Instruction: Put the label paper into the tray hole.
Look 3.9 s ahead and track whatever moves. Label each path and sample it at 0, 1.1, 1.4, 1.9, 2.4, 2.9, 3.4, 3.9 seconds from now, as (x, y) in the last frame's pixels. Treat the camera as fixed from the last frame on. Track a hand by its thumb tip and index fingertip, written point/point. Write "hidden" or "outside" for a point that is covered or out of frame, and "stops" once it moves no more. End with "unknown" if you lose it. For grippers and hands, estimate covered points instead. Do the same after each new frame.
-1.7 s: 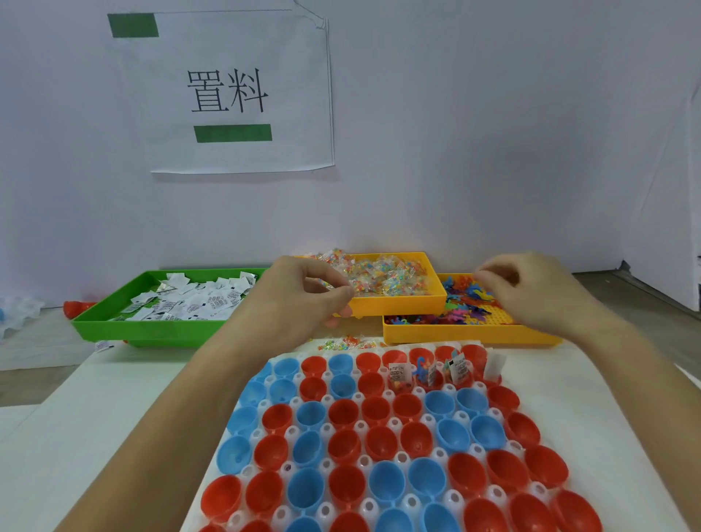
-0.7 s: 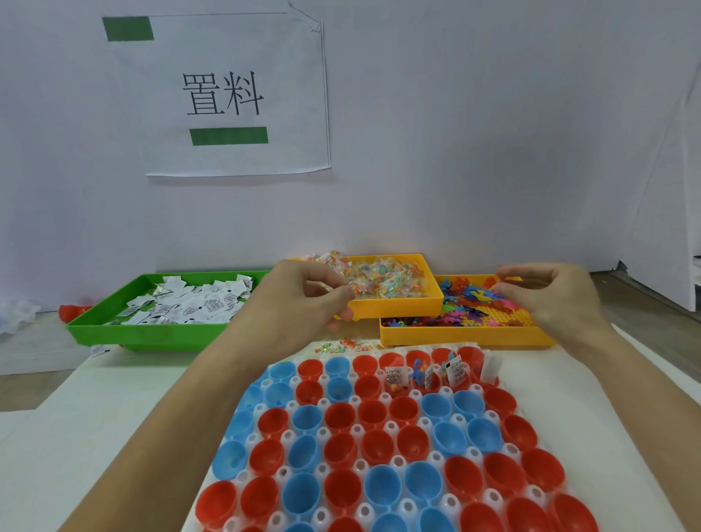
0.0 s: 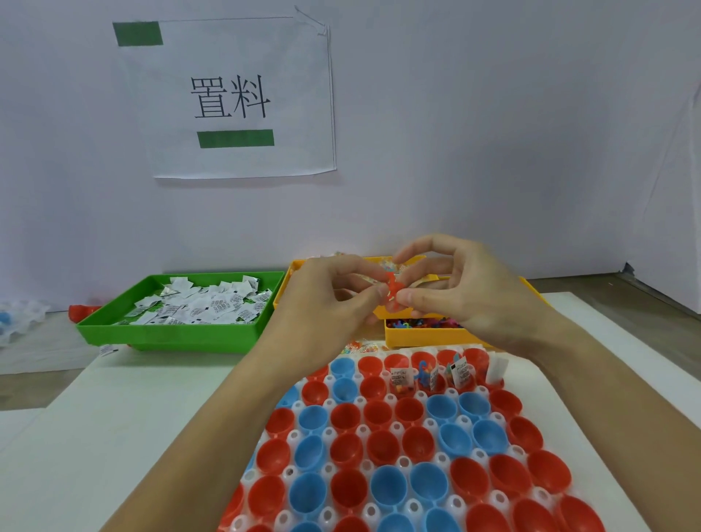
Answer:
small red plastic toy: (393, 290) (375, 367) (376, 372) (374, 378) (373, 383) stops
left hand: (386, 284)/(393, 279) (371, 365)/(371, 361) (378, 365)/(376, 363) (381, 371)/(378, 365) (366, 336)/(363, 338) (317, 320)/(320, 289) (310, 319)/(315, 300) (291, 312)/(301, 310)
right hand: (394, 295)/(392, 262) (406, 282)/(397, 274) (409, 280)/(399, 273) (417, 278)/(408, 275) (429, 320)/(416, 287) (427, 305)/(419, 293) (421, 294)/(435, 329) (419, 292)/(439, 327)

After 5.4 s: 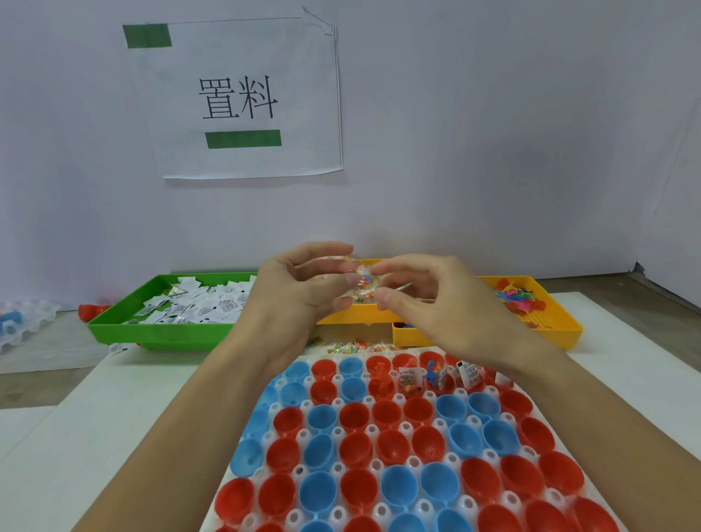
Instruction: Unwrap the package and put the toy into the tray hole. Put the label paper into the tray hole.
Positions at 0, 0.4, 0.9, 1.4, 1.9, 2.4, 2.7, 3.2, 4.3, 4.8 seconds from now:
clear packet of colored beads: (365, 282) (378, 274) (382, 281) (378, 288) (378, 290) (378, 324) (378, 365) (380, 382) stops
left hand: (357, 280)/(355, 249) (380, 278)/(378, 258) (374, 284)/(379, 272) (381, 307)/(379, 284) (375, 293)/(376, 297) (360, 286)/(361, 294) (328, 268)/(335, 275) (272, 276)/(279, 276) (256, 298)/(240, 330) (256, 297)/(247, 326)
right hand: (374, 287)/(364, 268) (382, 276)/(379, 265) (384, 279)/(379, 266) (389, 281)/(383, 278) (387, 283)/(378, 285) (381, 309)/(377, 315) (372, 348)/(368, 353) (370, 367)/(364, 367) (373, 365)/(362, 369) (377, 363)/(366, 375)

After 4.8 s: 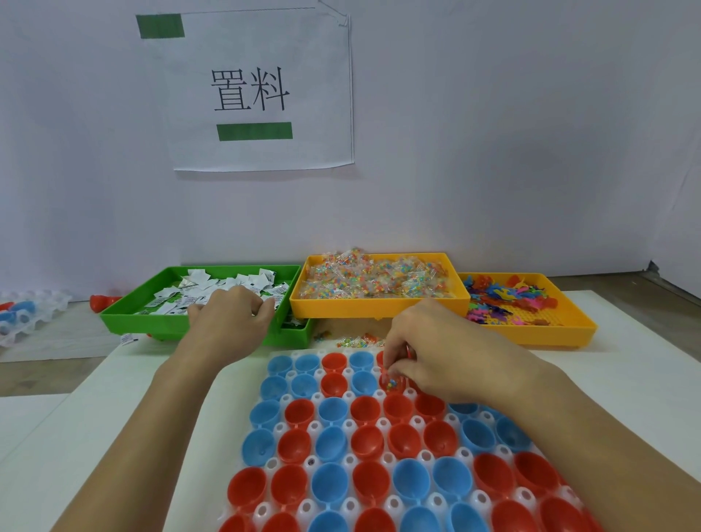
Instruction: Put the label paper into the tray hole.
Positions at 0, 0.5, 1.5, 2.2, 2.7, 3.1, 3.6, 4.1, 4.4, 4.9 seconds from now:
white paper label: (256, 306) (261, 288) (387, 322) (404, 343) (392, 359) (396, 372) (396, 373) (394, 374) (393, 374) hidden
left hand: (267, 289)/(257, 319) (263, 291)/(264, 294) (387, 310)/(380, 310) (384, 361)/(385, 358) (383, 370)/(385, 368) (381, 367)/(382, 367) (381, 367)/(382, 368) (383, 366)/(383, 369) (382, 364)/(383, 365) (388, 374)/(384, 366)
right hand: (388, 357)/(377, 368) (382, 357)/(376, 365) (380, 295)/(373, 286) (398, 324)/(395, 331) (382, 346)/(381, 347) (401, 344)/(376, 354) (391, 343)/(381, 352) (386, 361)/(381, 364) (394, 363)/(384, 361) (382, 366)/(383, 366)

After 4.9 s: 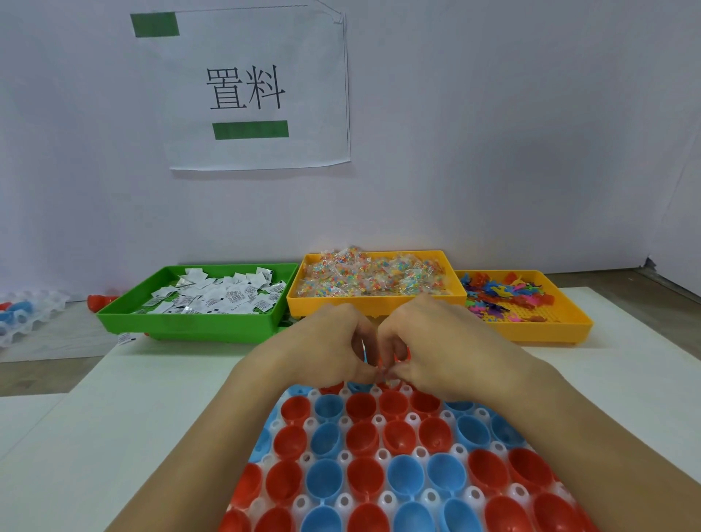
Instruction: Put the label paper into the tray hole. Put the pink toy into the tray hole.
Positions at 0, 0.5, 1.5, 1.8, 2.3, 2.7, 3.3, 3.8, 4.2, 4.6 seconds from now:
left hand: (384, 372)/(381, 364) (388, 376)/(381, 366) (380, 369)/(375, 357) (370, 362)/(377, 356) (390, 378)/(399, 354) (391, 364)/(394, 362) (389, 390)/(409, 355) (399, 371)/(405, 369) (399, 369)/(403, 355) (399, 371)/(397, 351)
right hand: (378, 363)/(379, 363) (397, 355)/(378, 366) (501, 299)/(486, 296) (481, 305)/(473, 309) (482, 294)/(483, 320) (482, 295)/(494, 330) (482, 296)/(492, 330) (480, 299)/(491, 329) (483, 299)/(489, 326) (480, 297)/(484, 324)

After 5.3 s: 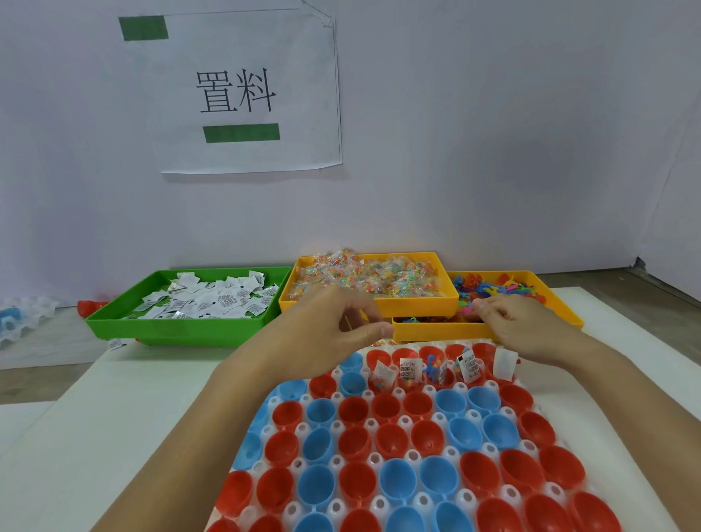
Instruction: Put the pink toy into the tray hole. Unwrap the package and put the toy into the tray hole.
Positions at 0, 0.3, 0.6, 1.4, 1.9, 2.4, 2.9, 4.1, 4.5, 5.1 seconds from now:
small pink plastic toy: (472, 308) (478, 304) (475, 285) (383, 293) (361, 312) (353, 358) (356, 368) (352, 374) stops
clear packet of colored beads: hidden hidden hidden hidden hidden hidden hidden (353, 288) (351, 271) (374, 282)
left hand: (393, 324)/(384, 336) (392, 318)/(385, 329) (391, 309)/(386, 326) (386, 308)/(381, 301) (364, 325)/(369, 314) (361, 360)/(360, 357) (359, 377)/(362, 366) (361, 280)/(348, 275) (357, 238)/(355, 257) (374, 277)/(367, 273)
right hand: (473, 298)/(478, 320) (479, 292)/(470, 304) (482, 285)/(478, 278) (385, 286)/(383, 284) (387, 278)/(378, 283) (412, 259)/(407, 268) (420, 259)/(415, 268) (437, 249)/(429, 257) (407, 261)/(397, 264) (380, 280)/(371, 277)

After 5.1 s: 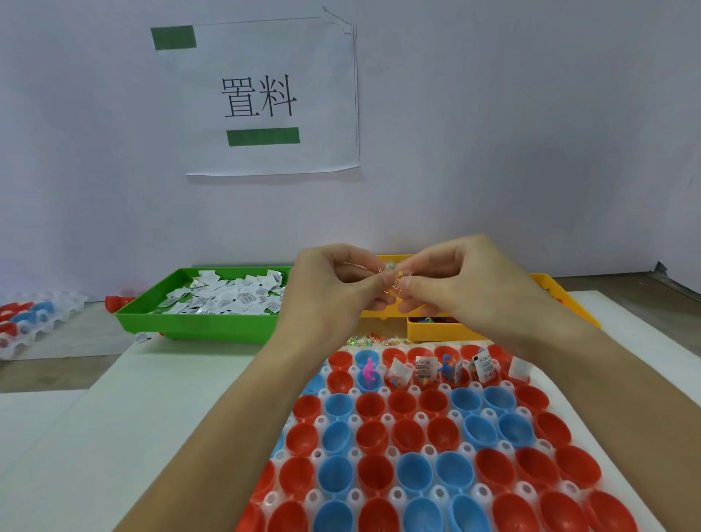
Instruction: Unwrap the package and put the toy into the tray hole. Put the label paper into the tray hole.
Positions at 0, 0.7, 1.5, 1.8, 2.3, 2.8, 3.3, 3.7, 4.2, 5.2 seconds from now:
clear packet of colored beads: (392, 281) (398, 274) (390, 279) (387, 323) (380, 349) (371, 365) (370, 379) stops
left hand: (392, 277)/(385, 272) (396, 274)/(388, 249) (392, 281)/(397, 284) (386, 315)/(390, 323) (385, 347)/(388, 346) (375, 362)/(376, 358) (378, 381)/(383, 376) (384, 371)/(389, 372) (384, 357)/(381, 348) (249, 299)/(256, 303)
right hand: (398, 279)/(389, 276) (397, 278)/(398, 273) (393, 274)/(388, 271) (390, 309)/(383, 315) (376, 328)/(377, 342) (413, 275)/(409, 289) (432, 256)/(426, 269) (447, 248)/(439, 261) (461, 243)/(451, 255) (458, 248)/(447, 256)

